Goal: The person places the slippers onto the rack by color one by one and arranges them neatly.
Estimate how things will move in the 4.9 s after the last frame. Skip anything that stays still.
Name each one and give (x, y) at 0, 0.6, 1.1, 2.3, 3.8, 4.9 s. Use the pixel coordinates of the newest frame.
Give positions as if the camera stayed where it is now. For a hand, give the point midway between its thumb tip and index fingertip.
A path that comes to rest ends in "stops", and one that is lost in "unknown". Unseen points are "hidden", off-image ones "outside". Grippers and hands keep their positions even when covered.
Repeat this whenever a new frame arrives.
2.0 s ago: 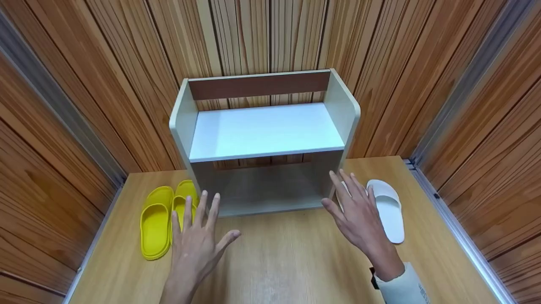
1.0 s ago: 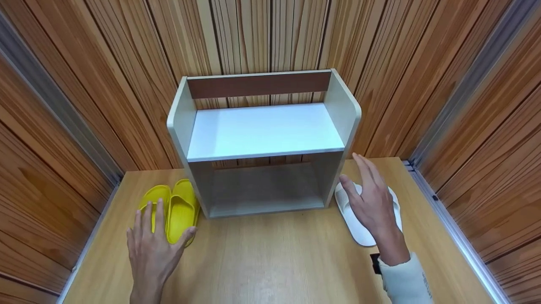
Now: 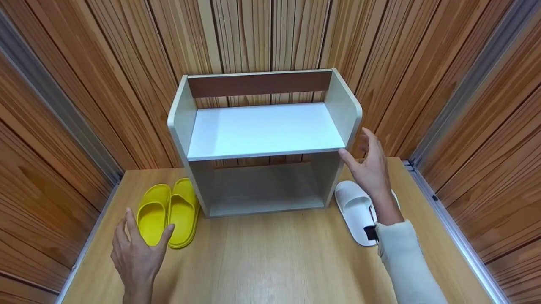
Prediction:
yellow slipper: (153, 220) (153, 220) (153, 220) (153, 220) (151, 219) (137, 210)
left hand: (154, 218) (150, 222) (147, 222) (154, 201) (154, 213) (135, 208)
right hand: (357, 140) (353, 132) (351, 126) (350, 131) stops

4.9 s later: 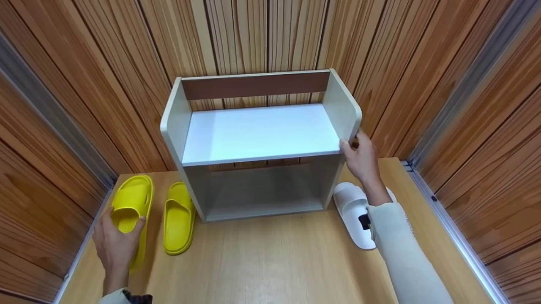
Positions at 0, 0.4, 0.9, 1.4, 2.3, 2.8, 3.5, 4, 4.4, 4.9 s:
yellow slipper: (130, 219) (130, 211) (134, 210) (136, 211) (176, 188) (194, 169) (210, 148) (221, 136) (226, 136) (233, 139)
left hand: (129, 215) (127, 206) (131, 206) (132, 213) (173, 196) (192, 174) (208, 148) (222, 130) (228, 122) (237, 118)

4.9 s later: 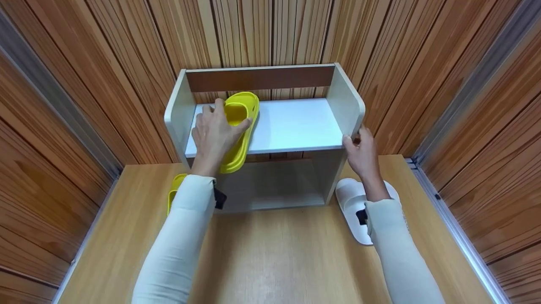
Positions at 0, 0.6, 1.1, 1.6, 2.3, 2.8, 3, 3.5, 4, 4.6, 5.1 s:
left hand: (241, 111) (245, 104) (246, 105) (247, 104) (245, 105) (241, 109) (239, 112) (221, 139) (185, 172) (178, 193) (185, 198)

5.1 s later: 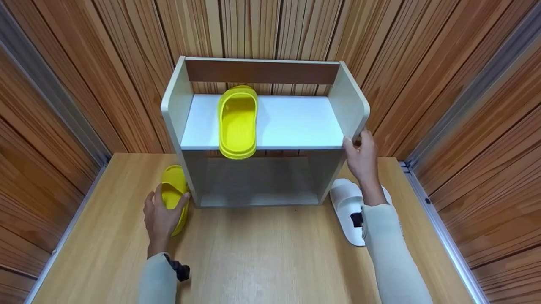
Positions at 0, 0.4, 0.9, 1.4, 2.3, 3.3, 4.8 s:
left hand: (177, 190) (172, 189) (172, 187) (173, 190) (171, 191) (167, 192) (166, 194)

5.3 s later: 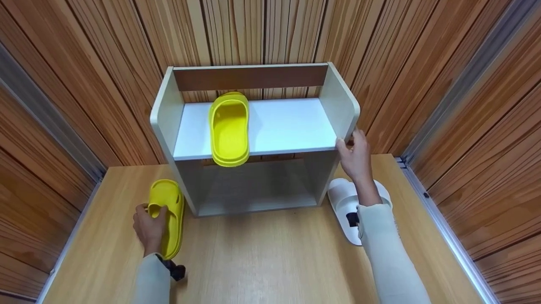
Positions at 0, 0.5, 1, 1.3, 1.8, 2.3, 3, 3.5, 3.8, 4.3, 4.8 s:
yellow slipper: (166, 218) (159, 220) (150, 219) (144, 214) (139, 214) (142, 212) (167, 204) (189, 195) (206, 182) (224, 160) (243, 142)
left hand: (159, 207) (152, 210) (142, 209) (137, 208) (131, 212) (134, 214) (159, 209) (180, 196) (195, 184) (215, 156) (232, 133)

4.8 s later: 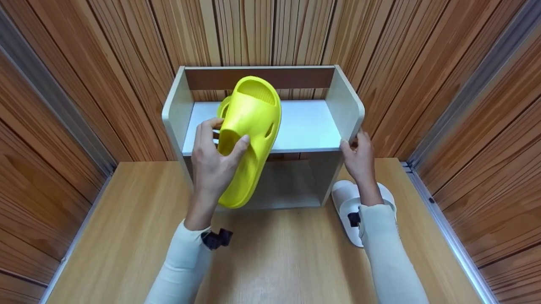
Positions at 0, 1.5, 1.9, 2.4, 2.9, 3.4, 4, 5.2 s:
yellow slipper: (249, 139) (278, 125) (278, 127) (280, 129) stops
left hand: (239, 130) (274, 104) (275, 104) (278, 106) (279, 111) (279, 111) (278, 110) (175, 133)
right hand: (351, 133) (350, 134) (349, 134) (350, 134) (351, 134) (350, 133) (353, 132) (398, 163)

